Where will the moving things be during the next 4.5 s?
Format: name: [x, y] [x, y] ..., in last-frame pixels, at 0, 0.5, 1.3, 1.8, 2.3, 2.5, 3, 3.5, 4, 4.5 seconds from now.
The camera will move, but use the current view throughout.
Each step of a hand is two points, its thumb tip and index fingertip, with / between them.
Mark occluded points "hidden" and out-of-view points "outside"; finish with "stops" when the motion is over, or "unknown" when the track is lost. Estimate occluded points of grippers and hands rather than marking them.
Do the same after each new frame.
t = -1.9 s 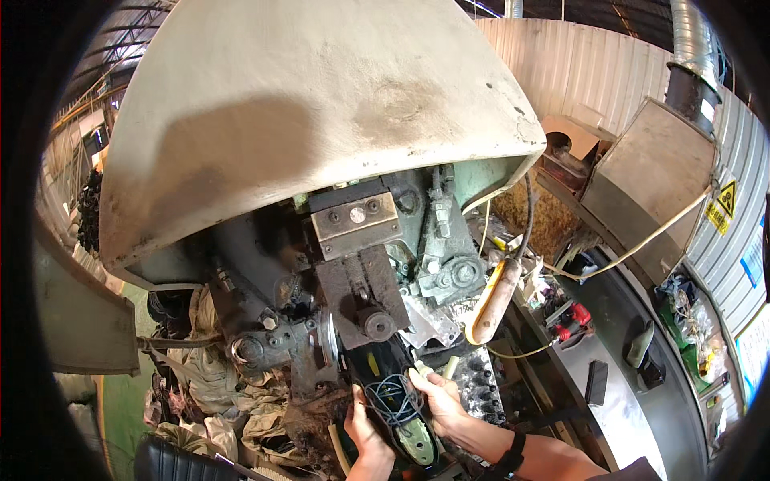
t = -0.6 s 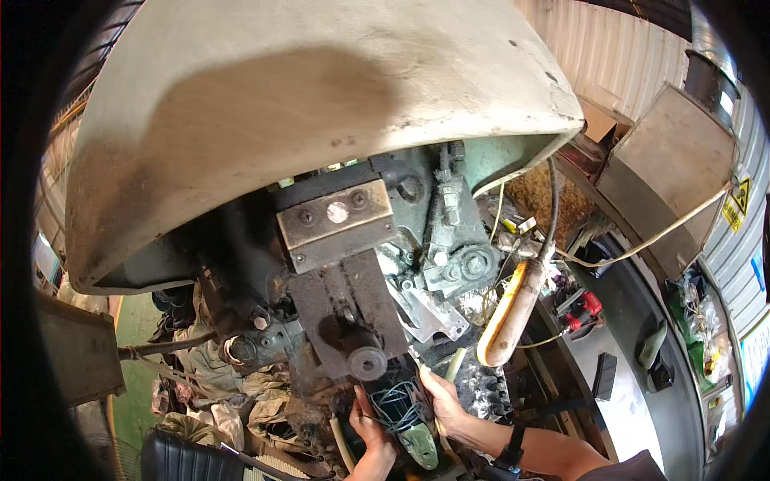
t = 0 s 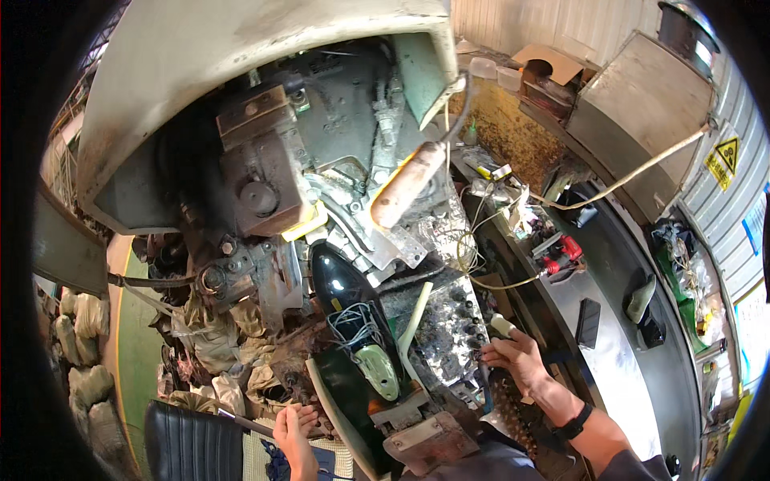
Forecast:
black leather shoe upper with laces: [650, 331] [650, 331] [654, 357] [646, 421] [658, 411] [666, 407] [646, 393] [624, 395] [620, 402] [628, 382]
pale green shoe last: [640, 299] [640, 299] [640, 299] [652, 326] [658, 344] [660, 352] [665, 375] [622, 416] [621, 425] hidden
left hand: [288, 404]/[301, 404] [567, 429]/[581, 402] [613, 353]/[611, 338] [627, 336]/[640, 320] [654, 378]/[652, 383] [670, 375]/[668, 374] [651, 354]/[644, 368] [629, 359]/[622, 358] [623, 373]/[618, 364] [630, 338]/[623, 327]
right hand: [495, 340]/[493, 333] [551, 367]/[536, 369] [652, 392]/[652, 396] [628, 467]/[631, 459] [638, 461]/[647, 448] [649, 460]/[649, 443] [617, 440]/[624, 434] [600, 420]/[623, 420] [591, 431]/[614, 422] [626, 386]/[618, 368]

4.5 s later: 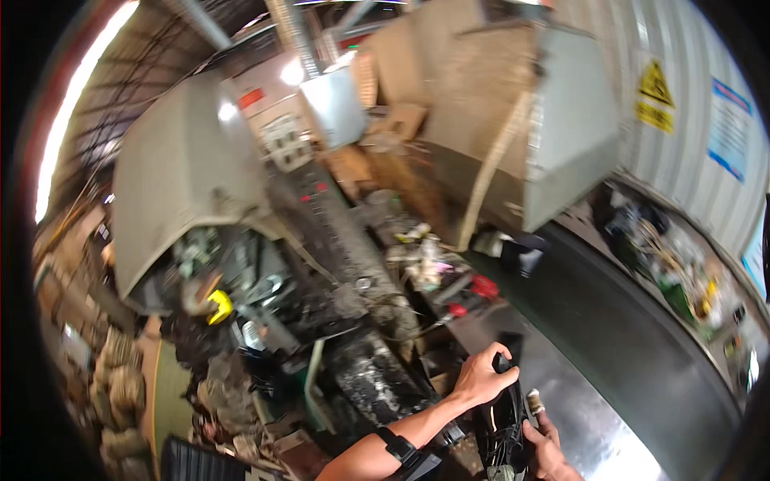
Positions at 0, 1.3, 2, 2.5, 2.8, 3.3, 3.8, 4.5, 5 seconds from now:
black laced shoe on green last: hidden hidden hidden hidden hidden [209, 439] [212, 423] [229, 428] [250, 413]
black leather shoe upper with laces: [503, 421] [256, 359] [264, 365] [262, 363] [251, 356] stops
left hand: [515, 369]/[504, 358] [260, 372]/[269, 372] [267, 378]/[277, 384] [290, 402]/[300, 402] [315, 463]/[318, 454] [189, 420]/[191, 417] [172, 405]/[195, 387] [191, 395]/[216, 381] [232, 416]/[227, 406]
right hand: [524, 423]/[526, 401] [283, 358]/[287, 353] [293, 357]/[300, 357] [292, 357]/[310, 351] [288, 371]/[301, 354] [236, 450]/[235, 415] [241, 456]/[240, 411] [241, 440]/[258, 389] [242, 429]/[268, 388]

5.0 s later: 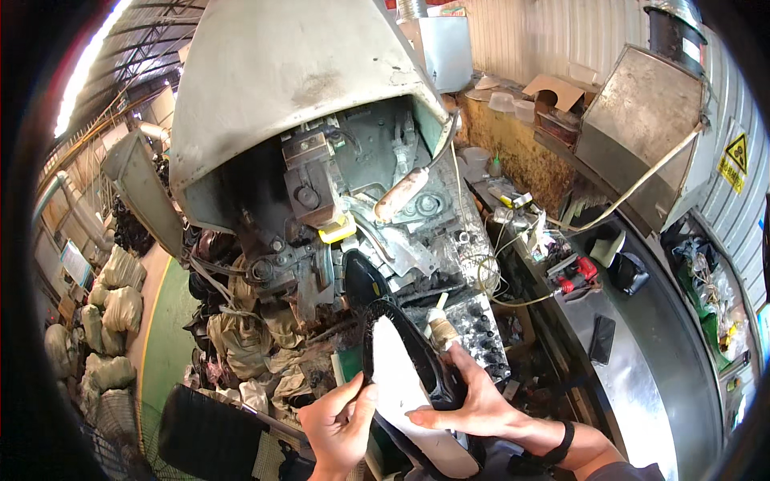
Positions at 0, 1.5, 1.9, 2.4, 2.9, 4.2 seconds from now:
black laced shoe on green last: [413, 391] [518, 390] [565, 424] [594, 448] [694, 426] [703, 427]
left hand: [372, 396]/[360, 380] [424, 350]/[445, 365] [478, 414]/[513, 390] [543, 413]/[560, 406] [662, 396]/[658, 397] [691, 416]/[683, 428]
right hand: [416, 418]/[433, 352] [481, 394]/[509, 352] [557, 374]/[570, 305] [602, 392]/[620, 336] [689, 393]/[681, 371] [688, 437]/[689, 430]

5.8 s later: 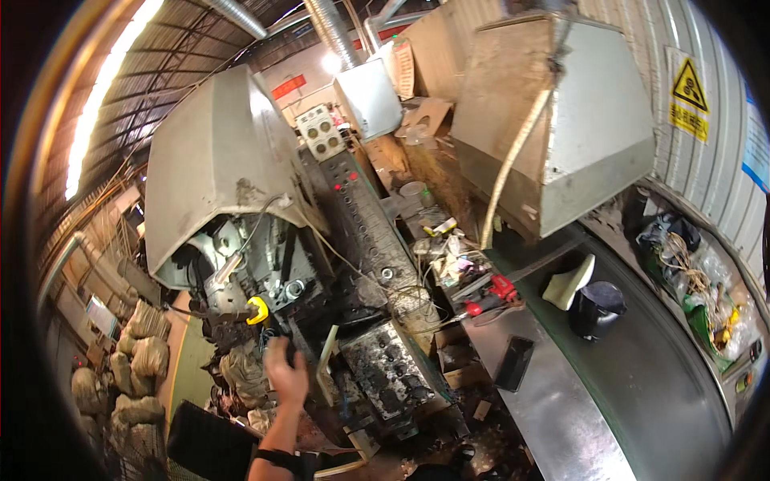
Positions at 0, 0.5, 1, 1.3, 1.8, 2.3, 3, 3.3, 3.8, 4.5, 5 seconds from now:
black leather shoe upper with laces: [277, 340] [279, 349] [311, 361] [399, 400] [442, 421] [479, 422] [486, 426] [489, 431] [494, 444] outside hidden
left hand: [305, 357]/[286, 346] [294, 354]/[264, 342] [295, 367]/[308, 361] [344, 370]/[382, 368] [418, 384]/[457, 383] [477, 396]/[484, 392] [500, 404]/[502, 395] [505, 424]/[508, 390] [504, 425]/[531, 401] [594, 439]/[599, 434] [455, 397]/[455, 386]

